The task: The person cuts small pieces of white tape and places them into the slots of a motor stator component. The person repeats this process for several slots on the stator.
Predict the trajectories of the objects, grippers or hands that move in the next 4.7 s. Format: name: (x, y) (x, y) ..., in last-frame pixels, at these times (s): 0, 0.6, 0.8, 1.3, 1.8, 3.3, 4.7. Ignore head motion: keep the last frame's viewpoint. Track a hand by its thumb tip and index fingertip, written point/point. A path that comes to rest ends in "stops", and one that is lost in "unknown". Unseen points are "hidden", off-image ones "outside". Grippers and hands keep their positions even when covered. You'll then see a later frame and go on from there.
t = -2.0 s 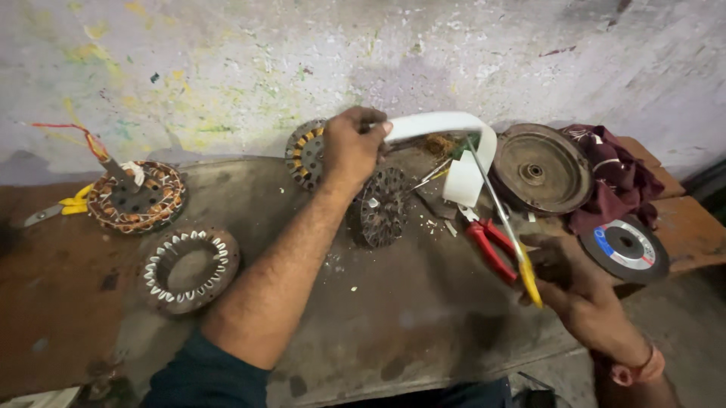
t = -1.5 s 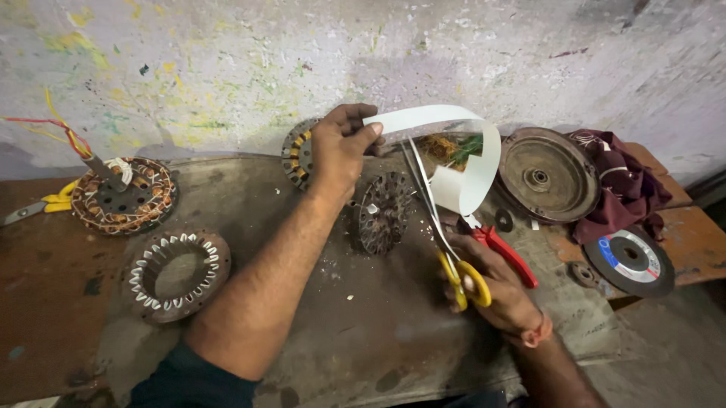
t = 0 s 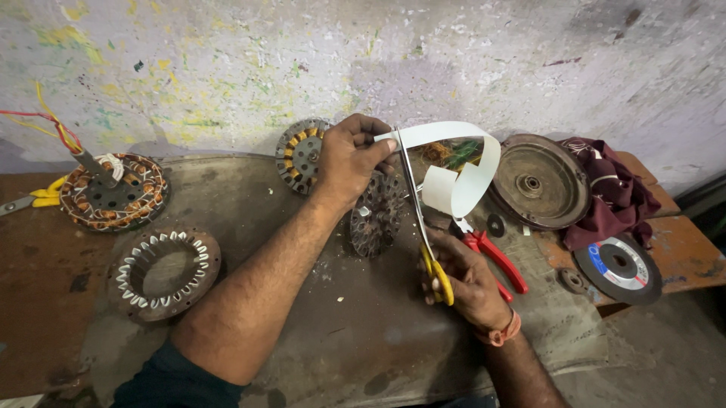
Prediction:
large yellow-handled scissors: (425, 238) (426, 240) (427, 240) (438, 236) (487, 213) (492, 229) (492, 229)
coiled white tape strip: (471, 161) (471, 163) (471, 163) (451, 183) stops
small white tape piece: hidden hidden hidden (380, 134) (396, 150) (419, 284) (424, 288)
left hand: (391, 143)/(389, 134) (391, 144)/(388, 133) (391, 145)/(389, 134) (385, 143)/(379, 134) (402, 151)/(394, 140) (415, 282)/(417, 247) (409, 287)/(423, 269)
right hand: (432, 281)/(425, 233) (432, 282)/(425, 237) (433, 283)/(424, 239) (443, 276)/(442, 235) (489, 246)/(497, 230) (432, 286)/(425, 275) (447, 306)/(432, 287)

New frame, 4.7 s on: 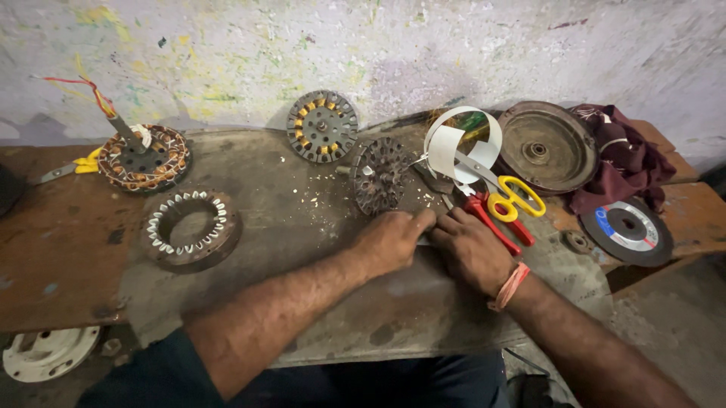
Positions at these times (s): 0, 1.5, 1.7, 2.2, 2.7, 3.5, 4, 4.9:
large yellow-handled scissors: (496, 184) (546, 189) (480, 214) (503, 245) (518, 242) (522, 244) (530, 252) (530, 256)
small white tape piece: (424, 239) (425, 232) (426, 229) (429, 229) (432, 228) (429, 227) (427, 226) (425, 222)
left hand: (411, 241)/(424, 221) (421, 234)/(417, 203) (425, 238)/(421, 189) (419, 242)/(428, 188) (422, 243)/(427, 190) (430, 229)/(426, 216) (431, 249)/(407, 194) (407, 242)/(414, 196)
right hand: (446, 256)/(432, 238) (530, 186)/(529, 171) (482, 223)/(477, 211) (454, 232)/(449, 213) (445, 229)/(446, 221) (447, 227)/(439, 215) (457, 229)/(450, 211) (446, 249)/(428, 228)

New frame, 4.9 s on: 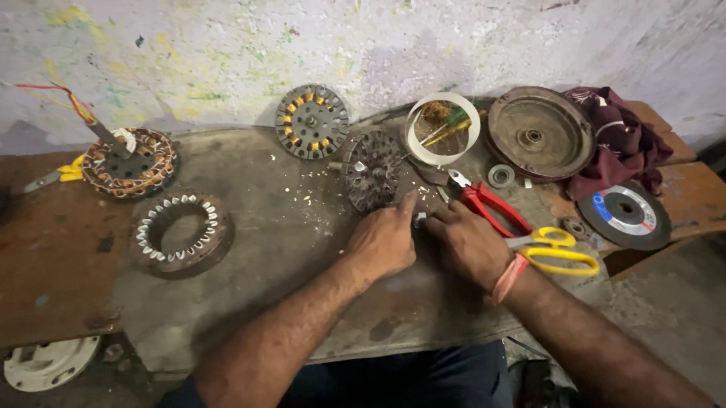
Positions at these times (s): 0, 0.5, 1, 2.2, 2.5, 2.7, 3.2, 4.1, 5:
large yellow-handled scissors: (528, 241) (528, 241) (553, 238) (517, 227) (517, 227) (517, 227) (517, 227) (517, 227) (528, 229)
small white tape piece: (420, 218) (419, 224) (424, 226) (421, 234) (420, 232) (420, 233) (420, 235) (419, 237) (418, 226)
left hand: (402, 239)/(408, 192) (401, 228)/(405, 203) (416, 216)/(423, 198) (414, 231)/(416, 198) (411, 229)/(415, 197) (412, 226)/(415, 204) (410, 229)/(417, 210) (406, 240)/(419, 219) (420, 235)/(402, 195)
right hand: (443, 244)/(423, 224) (450, 265)/(425, 233) (486, 247)/(464, 220) (429, 235)/(427, 222) (431, 234)/(428, 225) (429, 234)/(432, 224) (432, 236)/(422, 226) (443, 248)/(425, 232) (474, 227)/(460, 197)

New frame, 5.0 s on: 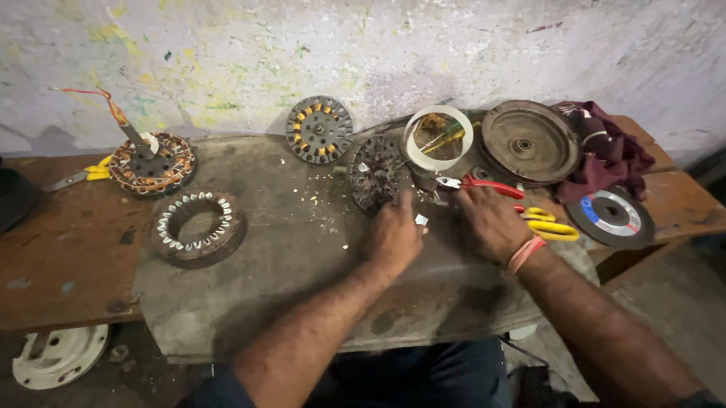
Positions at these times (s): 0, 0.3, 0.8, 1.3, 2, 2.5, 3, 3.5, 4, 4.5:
small white tape piece: (421, 220) (424, 217) (425, 216) (426, 215) (424, 212) (421, 215) (423, 214) (429, 211) (449, 204) (427, 168)
left hand: (423, 228)/(407, 190) (425, 226)/(412, 199) (426, 227)/(418, 206) (425, 228)/(417, 209) (436, 240)/(406, 186) (409, 227)/(426, 181) (406, 223)/(414, 182) (423, 211)/(429, 191) (441, 210)/(451, 187) (421, 165)/(422, 154)
right hand: (473, 221)/(460, 193) (473, 195)/(464, 179) (439, 217)/(438, 205) (442, 217)/(436, 210) (443, 229)/(433, 213) (445, 230)/(420, 204) (451, 243)/(428, 221) (469, 247)/(441, 223) (455, 201)/(450, 201) (436, 169)/(435, 161)

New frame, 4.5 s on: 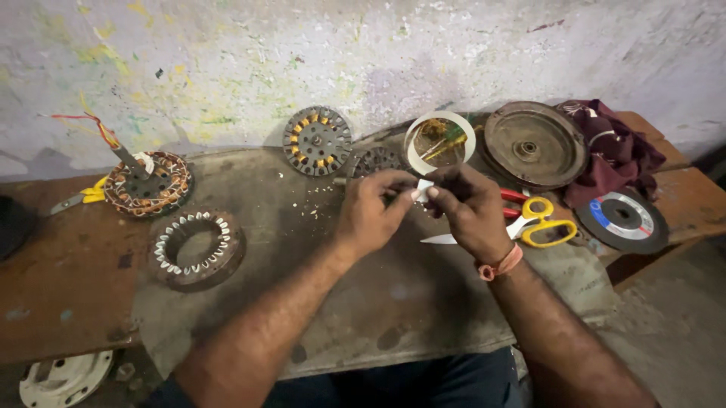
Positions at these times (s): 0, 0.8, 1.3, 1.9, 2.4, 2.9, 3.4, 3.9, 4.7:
large yellow-handled scissors: (516, 227) (516, 227) (516, 227) (516, 227) (505, 231) (534, 224) (498, 196) (426, 143) (407, 159)
small white tape piece: (422, 190) (390, 139) (389, 148) (386, 146) (367, 129) (353, 129) (361, 129) (361, 98) (361, 91)
left hand: (415, 189)/(416, 177) (385, 136)/(383, 136) (381, 148)/(381, 140) (379, 145)/(376, 142) (362, 135)/(358, 128) (352, 131)/(348, 124) (362, 136)/(361, 129) (363, 99)/(364, 97) (358, 89)/(359, 91)
right hand: (432, 190)/(430, 181) (394, 137)/(403, 136) (394, 146)/(408, 148) (392, 143)/(399, 145) (490, 207)/(478, 184) (536, 224)/(536, 202) (500, 216)/(500, 205) (440, 170)/(428, 132) (417, 190)/(403, 146)

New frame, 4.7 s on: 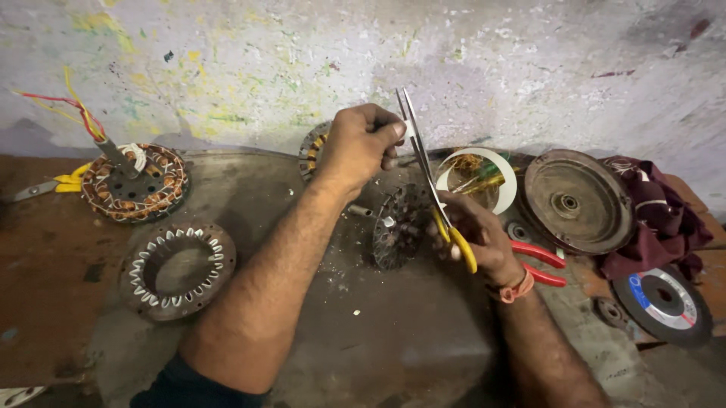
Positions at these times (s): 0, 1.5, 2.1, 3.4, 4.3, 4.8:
large yellow-handled scissors: (438, 206) (434, 202) (438, 205) (451, 232) (533, 254) (530, 260)
small white tape piece: (406, 129) (402, 133) (406, 133) (426, 170) (426, 153) (437, 159)
left hand: (403, 127)/(403, 129) (402, 131)/(403, 133) (403, 129)/(404, 129) (427, 165)/(423, 165) (423, 148)/(429, 140) (429, 161)/(430, 155)
right hand: (453, 253)/(439, 195) (450, 253)/(438, 200) (449, 246)/(445, 196) (462, 284)/(448, 227) (533, 289)/(547, 273) (515, 290)/(522, 280)

